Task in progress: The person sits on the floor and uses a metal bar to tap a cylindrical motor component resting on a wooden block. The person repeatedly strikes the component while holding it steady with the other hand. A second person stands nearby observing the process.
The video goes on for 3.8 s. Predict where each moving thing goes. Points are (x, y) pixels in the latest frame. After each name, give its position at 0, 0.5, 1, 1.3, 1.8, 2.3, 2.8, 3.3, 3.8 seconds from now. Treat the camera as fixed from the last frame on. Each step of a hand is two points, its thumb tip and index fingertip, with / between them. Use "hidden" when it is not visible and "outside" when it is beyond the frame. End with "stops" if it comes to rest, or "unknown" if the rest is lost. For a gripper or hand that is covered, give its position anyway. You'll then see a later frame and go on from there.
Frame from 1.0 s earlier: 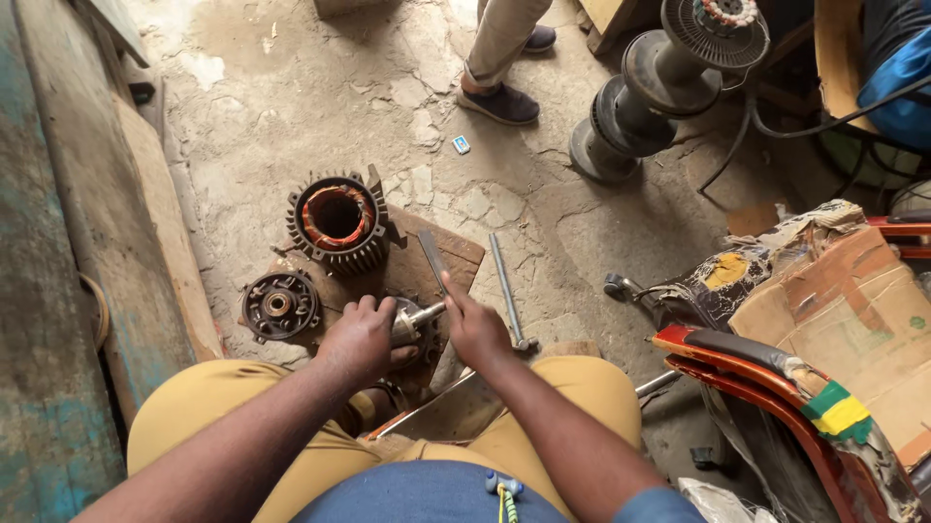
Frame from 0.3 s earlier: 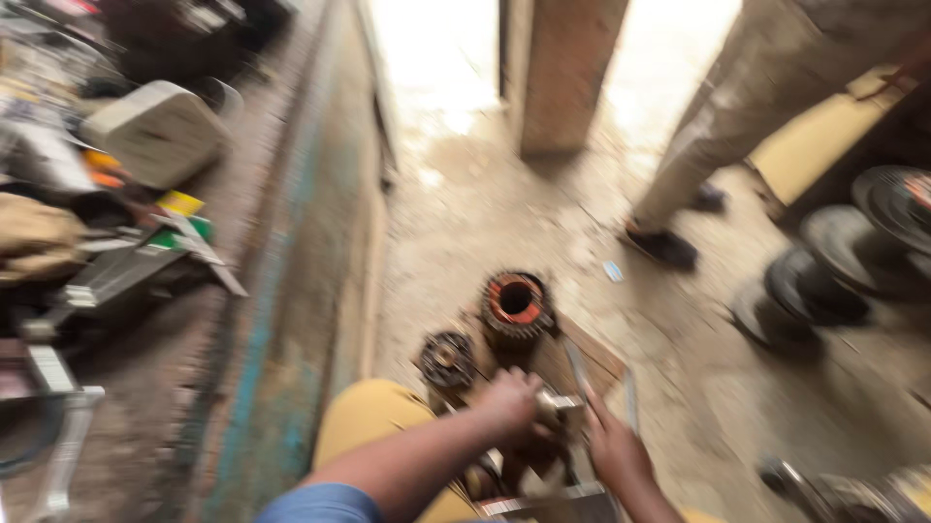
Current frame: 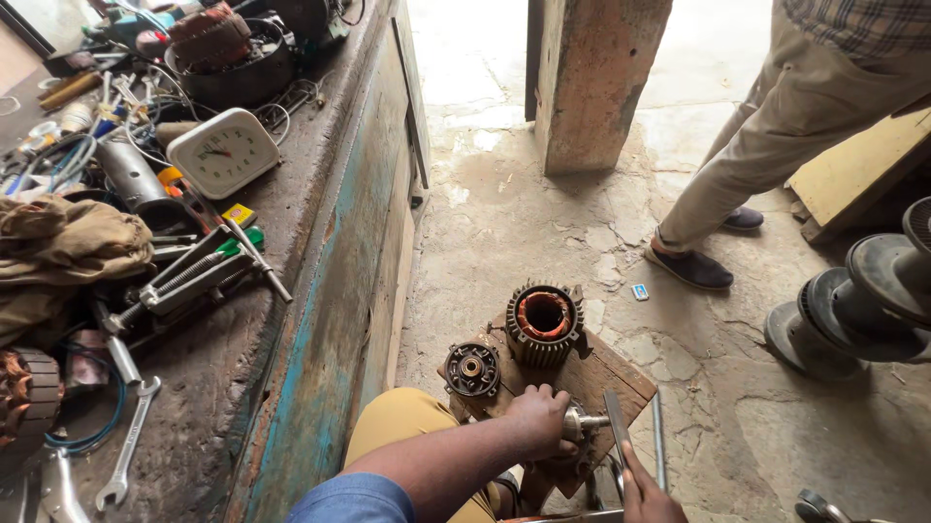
flat metal file: (618, 429) (600, 392) (594, 391) (609, 386) (610, 390) (623, 406) (616, 402) (699, 375) (711, 443)
left hand: (572, 457)/(557, 405) (566, 465)/(551, 413) (567, 459)/(575, 401) (562, 459)/(577, 401) (570, 458)/(577, 407) (574, 452)/(576, 400) (576, 456)/(577, 404) (573, 445)/(570, 401) (573, 443)/(569, 401)
right hand: (627, 473)/(628, 443) (607, 437)/(608, 408) (610, 436)/(608, 410) (618, 426)/(618, 396) (621, 435)/(618, 404) (631, 451)/(632, 420) (626, 458)/(633, 421) (697, 435)/(732, 402) (703, 462)/(707, 451)

